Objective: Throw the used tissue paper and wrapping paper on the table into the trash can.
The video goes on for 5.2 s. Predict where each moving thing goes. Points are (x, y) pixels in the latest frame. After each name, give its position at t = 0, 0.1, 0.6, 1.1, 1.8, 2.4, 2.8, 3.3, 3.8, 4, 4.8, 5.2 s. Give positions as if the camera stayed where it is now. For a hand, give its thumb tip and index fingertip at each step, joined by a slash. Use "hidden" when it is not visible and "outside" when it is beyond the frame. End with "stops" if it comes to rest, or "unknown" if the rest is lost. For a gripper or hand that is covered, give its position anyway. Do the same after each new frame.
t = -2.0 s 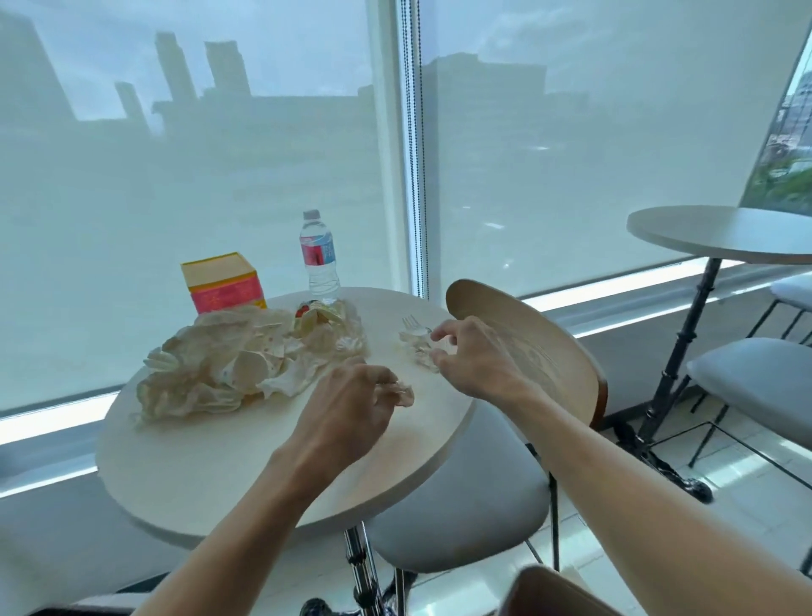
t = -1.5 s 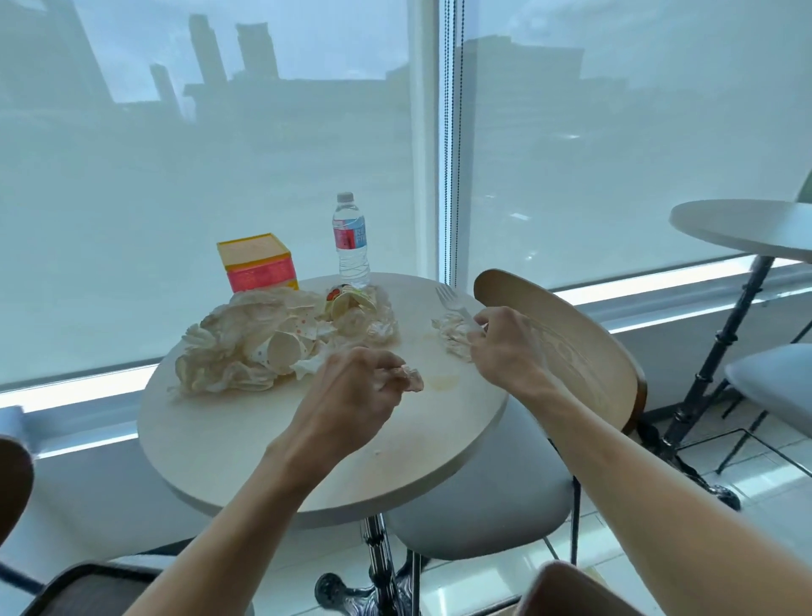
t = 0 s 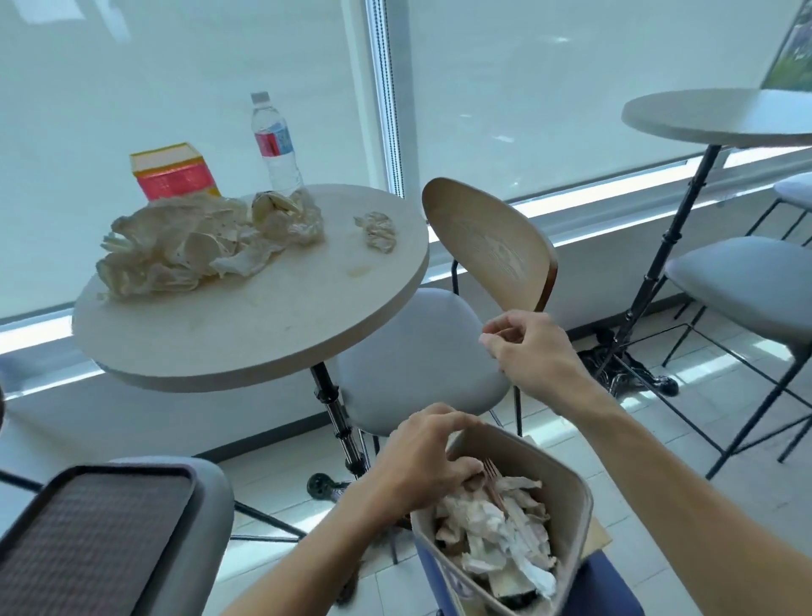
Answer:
crumpled beige tissue: (377, 230) (377, 230) (372, 224) (325, 206) (167, 221) (187, 229) (232, 239) (362, 294) (471, 416) (483, 459) hidden hidden
white tissue piece: (245, 260) (245, 260) hidden hidden (235, 265) (233, 211) (292, 192) (452, 367) (511, 473) hidden hidden hidden
left hand: (483, 459)/(486, 419) (471, 424)/(472, 392) (291, 256)/(292, 241) (236, 222)/(236, 208) (159, 222)/(150, 199) (175, 232)/(173, 207) (219, 236)/(219, 210) (363, 292)/(363, 266) (477, 418)/(480, 392) (494, 459)/(493, 433) (292, 279)/(294, 267) (198, 230)/(199, 224)
right hand: (482, 331)/(480, 334) (457, 298)/(454, 303) (365, 228)/(368, 213) (310, 201)/(320, 208) (217, 276)/(246, 266) (226, 203)/(236, 202) (287, 184)/(300, 194) (441, 353)/(453, 363) (510, 431)/(511, 422) (524, 416)/(523, 411) (364, 254)/(358, 252) (297, 241)/(317, 209)

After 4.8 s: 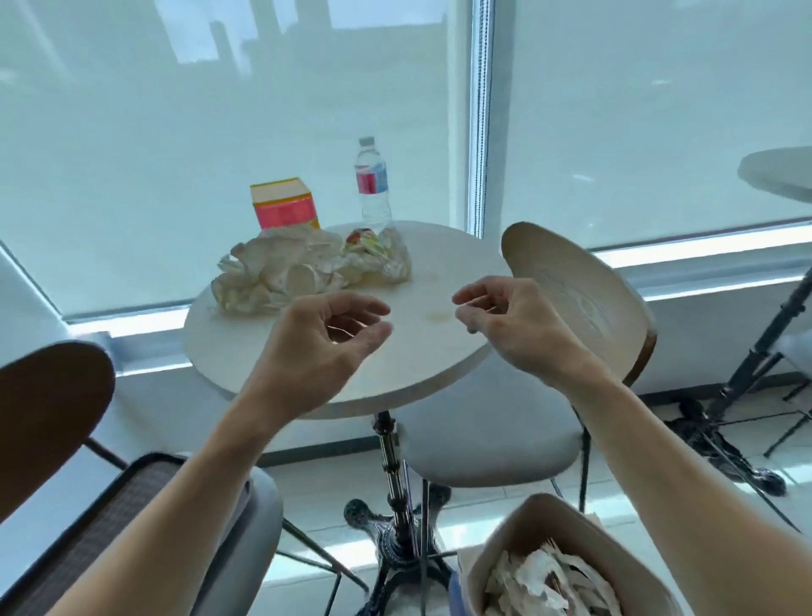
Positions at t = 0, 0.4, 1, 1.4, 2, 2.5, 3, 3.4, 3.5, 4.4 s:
small crumpled white tissue: (397, 264) (403, 267) (374, 214) (315, 228) (316, 241) (360, 247) (495, 339) (540, 468) (542, 495) hidden
small white tissue wad: hidden (356, 268) (356, 268) (356, 268) (375, 252) (432, 246) (566, 447) hidden hidden hidden
left hand: (389, 328)/(393, 317) (306, 267)/(308, 262) (308, 238)/(308, 208) (309, 230)/(308, 212) (314, 244)/(314, 224) (362, 258)/(362, 236) (515, 355)/(523, 333) (569, 494)/(566, 472) (579, 524)/(577, 489) (413, 303)/(415, 289)
right hand: (457, 307)/(451, 305) (386, 281)/(408, 251) (354, 209)/(363, 220) (335, 236)/(345, 244) (382, 259)/(380, 262) (428, 254)/(436, 260) (567, 461)/(574, 461) (613, 506)/(608, 500) (611, 502)/(606, 496) (435, 273)/(432, 273)

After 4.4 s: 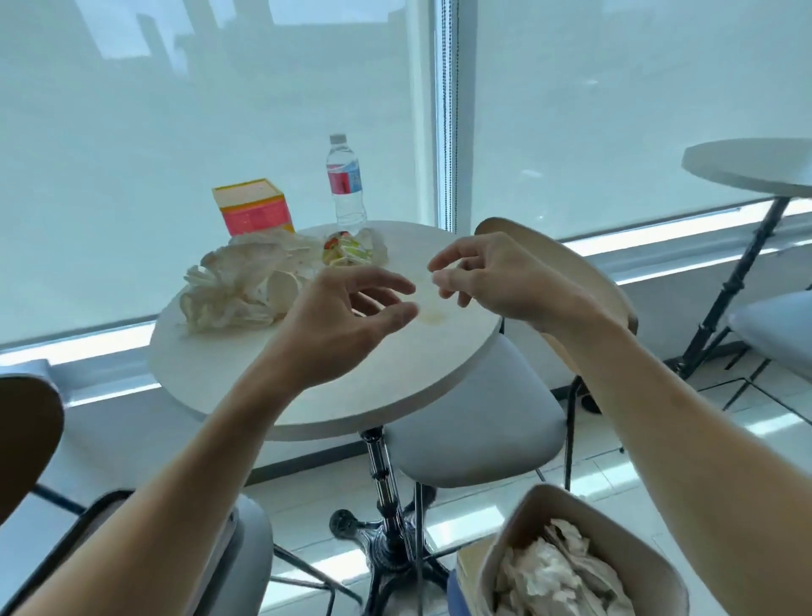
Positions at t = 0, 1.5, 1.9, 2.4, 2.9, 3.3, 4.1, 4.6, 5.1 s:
crushed polka-dot paper cup: (284, 290) (328, 286) (379, 302) (470, 347) (574, 436) (602, 506) outside stops
crushed green and yellow printed paper cup: (345, 250) (375, 244) (417, 242) (523, 306) (571, 477) (588, 530) (623, 595) stops
crumpled off-white napkin: hidden (232, 341) (232, 341) (232, 341) (232, 341) (232, 341) (232, 341) (265, 345) (296, 349)
left hand: (419, 307)/(419, 291) (322, 286)/(324, 272) (367, 305)/(372, 289) (454, 353)/(459, 333) (555, 439)/(565, 425) (587, 509)/(599, 497) (550, 489)/(549, 477) (347, 324)/(348, 306) (288, 335)/(273, 323)
right hand: (435, 273)/(430, 273) (386, 242)/(382, 227) (437, 248)/(435, 238) (556, 322)/(560, 313) (616, 501)/(616, 491) (627, 547)/(634, 540) (601, 418)/(598, 417) (428, 274)/(427, 274) (313, 263)/(313, 260)

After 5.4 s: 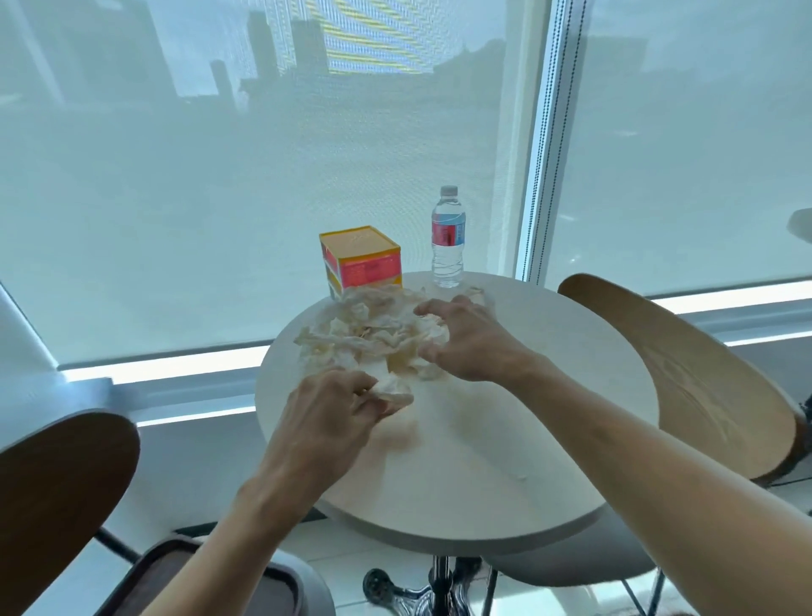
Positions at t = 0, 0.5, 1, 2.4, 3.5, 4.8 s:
crumpled off-white napkin: (387, 395) (364, 383) (407, 386) (785, 488) hidden hidden
large white tissue: (416, 339) (403, 331) (461, 285) outside outside outside
long white tissue: (376, 304) (376, 304) (376, 304) (376, 304) (376, 304) (391, 311)
left hand: (386, 391)/(382, 388) (375, 395)/(371, 370) (440, 405)/(433, 379) outside outside (339, 335)/(323, 304)
right hand: (417, 344)/(414, 306) (417, 311)/(414, 304) (488, 234)/(486, 231) outside outside (425, 313)/(405, 297)

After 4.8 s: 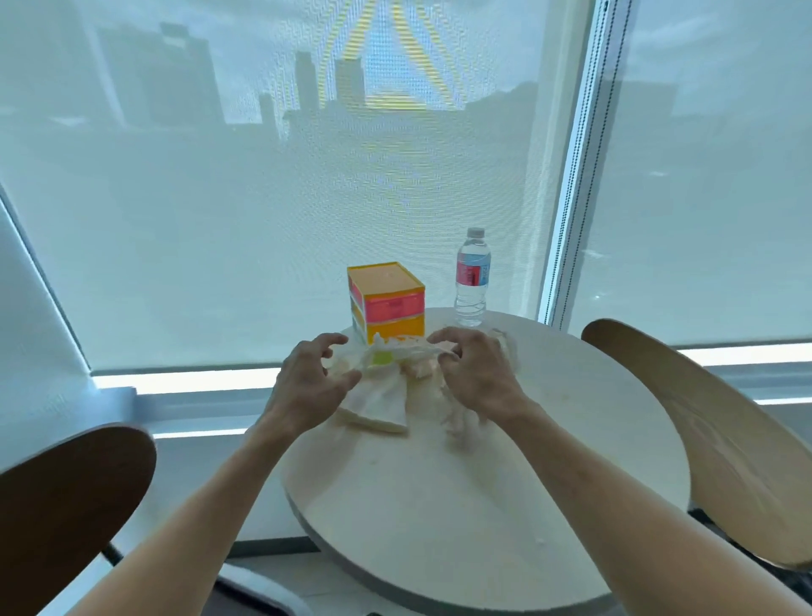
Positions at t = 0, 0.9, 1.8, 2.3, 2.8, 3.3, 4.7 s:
long white tissue: (412, 349) (472, 324) outside outside outside stops
crumpled stained tissue wad: (461, 425) (461, 425) (461, 425) (461, 425) (461, 425) (461, 425) (456, 408)
left hand: (359, 370)/(346, 337) (371, 339)/(371, 343) (758, 607)/(773, 603) outside outside outside (366, 387)/(353, 354)
right hand: (447, 355)/(427, 337) (529, 297)/(509, 295) outside outside outside outside (451, 412)/(435, 401)

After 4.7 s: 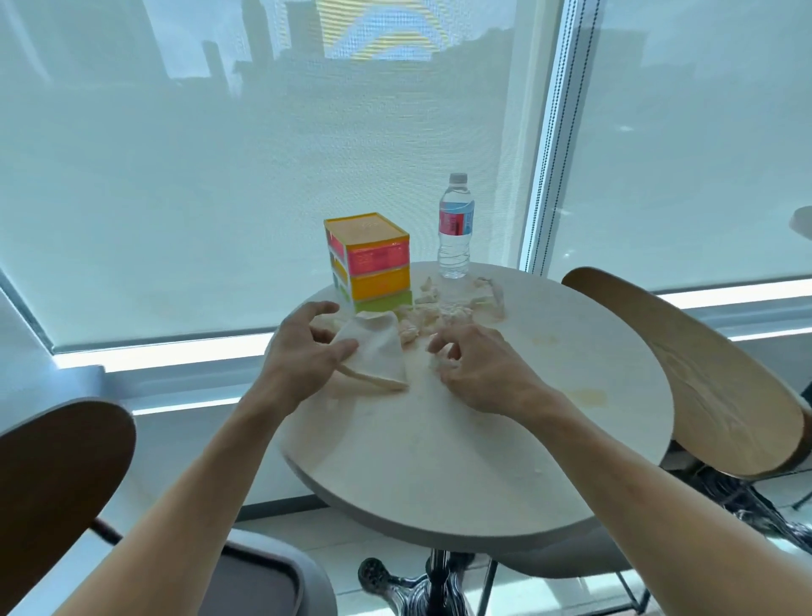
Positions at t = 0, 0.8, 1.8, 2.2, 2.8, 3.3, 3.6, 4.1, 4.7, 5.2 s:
flattened white paper cup: (374, 349) (550, 353) outside outside stops
crumpled stained tissue wad: (448, 356) (642, 382) hidden hidden hidden hidden hidden hidden hidden hidden
small beige tissue scrap: (316, 323) (316, 323) (316, 323) (316, 323) (316, 323) (320, 322) (323, 321) (321, 325) (418, 345) (691, 446)
tiny white tissue wad: hidden hidden (442, 348) (442, 348) (442, 348) (442, 348) (442, 348) (438, 352) (521, 313) (799, 483)
left hand: (355, 341)/(338, 308) (525, 367)/(524, 350) outside outside (672, 488)/(663, 466) (383, 343)/(382, 335) (345, 338)/(331, 308) (324, 322)/(330, 318) (442, 341)/(444, 331) (772, 493)/(763, 461)
right hand: (443, 359)/(426, 350) (652, 363)/(649, 370) outside outside (727, 435)/(711, 429) (520, 343)/(505, 343) (452, 350)/(452, 324) (442, 346)/(443, 356) (522, 315)/(522, 324) outside/(806, 505)

